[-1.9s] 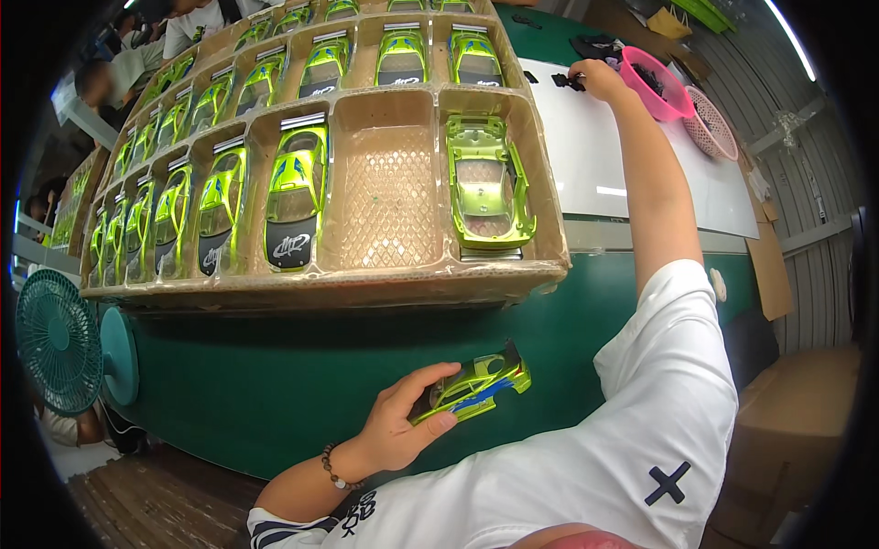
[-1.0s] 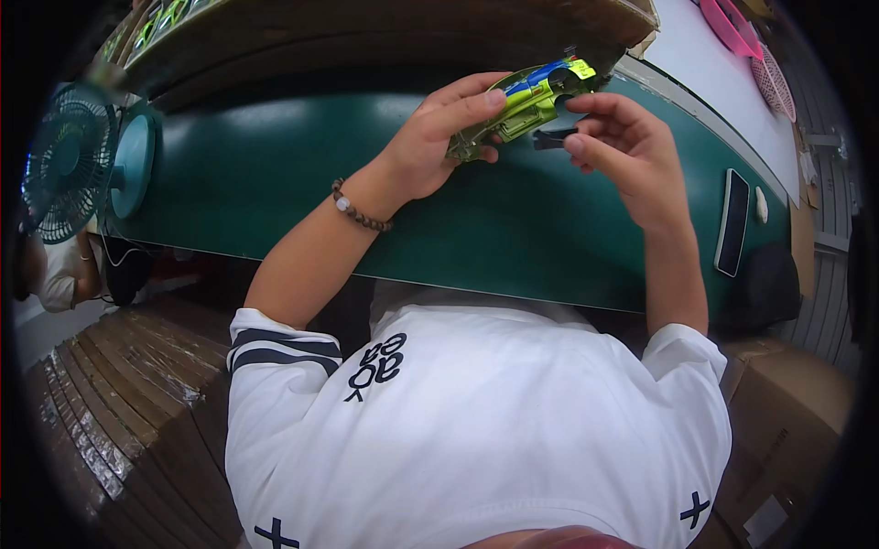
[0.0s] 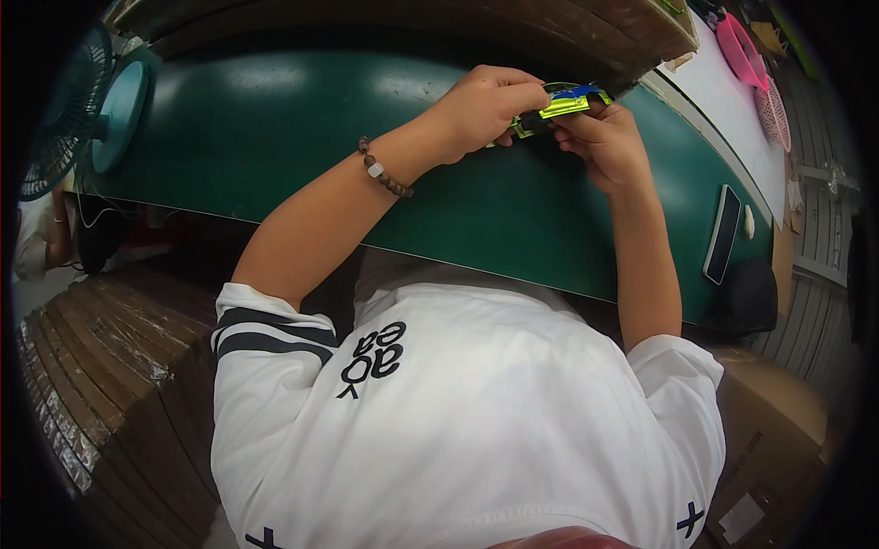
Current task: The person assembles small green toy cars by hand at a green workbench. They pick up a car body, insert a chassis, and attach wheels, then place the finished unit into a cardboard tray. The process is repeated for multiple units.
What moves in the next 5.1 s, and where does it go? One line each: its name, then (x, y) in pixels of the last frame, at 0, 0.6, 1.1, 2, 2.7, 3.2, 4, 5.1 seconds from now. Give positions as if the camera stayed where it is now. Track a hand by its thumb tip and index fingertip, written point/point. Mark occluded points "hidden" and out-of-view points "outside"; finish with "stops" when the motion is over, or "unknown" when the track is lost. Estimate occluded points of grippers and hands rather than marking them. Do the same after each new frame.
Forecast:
green toy car body: (552, 108) (548, 112) (560, 112) (570, 122) (558, 143) (552, 134) (556, 132) (569, 109)
small black plastic part: (533, 122) (524, 128) hidden hidden hidden hidden (531, 171) hidden
left hand: (541, 97)/(550, 100) (541, 102)/(551, 104) (545, 101)/(550, 104) (541, 151)/(544, 137) (530, 171)/(531, 160) (530, 165)/(530, 151) (516, 167)/(528, 155) (618, 225)/(602, 145)
right hand: (554, 109)/(551, 105) (540, 122)/(545, 119) (542, 143)/(543, 123) (561, 152)/(568, 149) (559, 171)/(569, 174) (555, 164)/(567, 158) (566, 200)/(583, 175) (554, 149)/(564, 132)

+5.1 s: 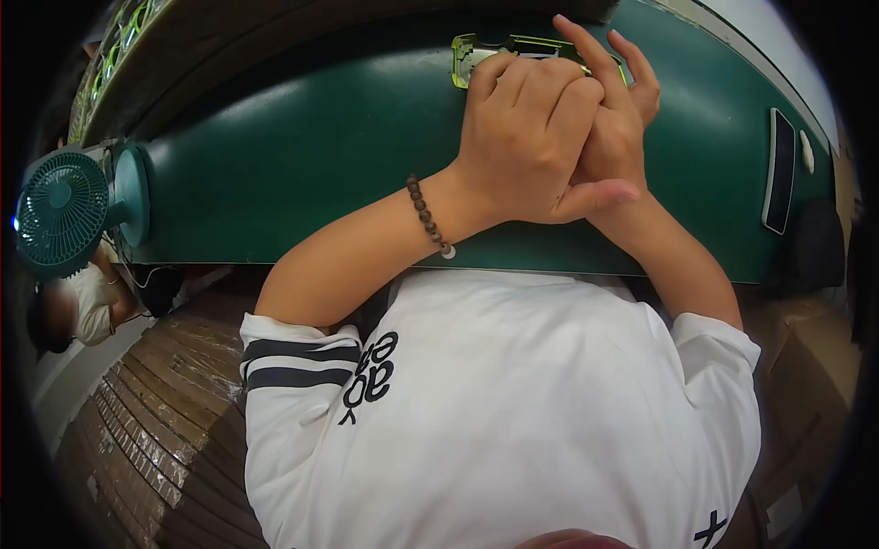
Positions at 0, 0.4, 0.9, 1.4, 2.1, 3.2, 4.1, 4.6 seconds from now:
green toy car body: (536, 58) (529, 56) (557, 58) (574, 55) (575, 63) (593, 59) (597, 129) (599, 134)
small black plastic part: hidden hidden hidden (601, 106) (582, 126) (604, 142) hidden hidden
left hand: (632, 197)/(592, 95) (646, 172)/(589, 100) (637, 177)/(602, 114) (565, 124)/(584, 101) (563, 128)/(565, 114) (565, 132)/(581, 124) (578, 111)/(585, 66) (553, 85)/(583, 70)
right hand: (533, 113)/(543, 87) (537, 115)/(545, 97) (577, 131)/(585, 128) (597, 112)/(598, 95) (587, 132)/(596, 123) (604, 148)/(610, 127) (635, 137)/(645, 122) (716, 102)/(710, 75)

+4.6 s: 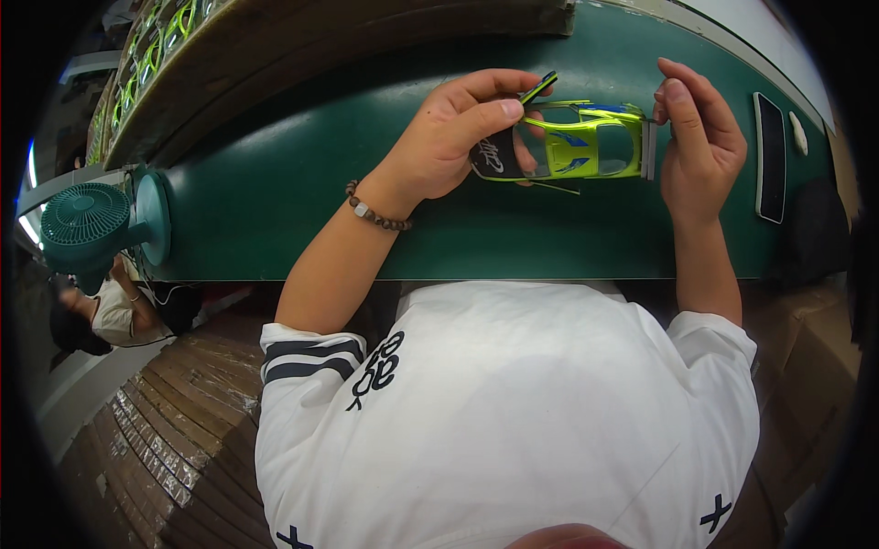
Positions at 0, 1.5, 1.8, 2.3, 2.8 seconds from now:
green toy car body: (563, 141) (538, 78) (546, 86) (546, 90) (536, 95)
left hand: (511, 102)/(544, 83) (527, 156)/(543, 93) (545, 183)/(545, 62) (544, 191)/(551, 56) (543, 153)/(532, 55)
right hand: (673, 89)/(663, 64) (535, 145)/(538, 130) (533, 141)/(532, 130) (533, 144)/(544, 147) (562, 148)/(576, 112)

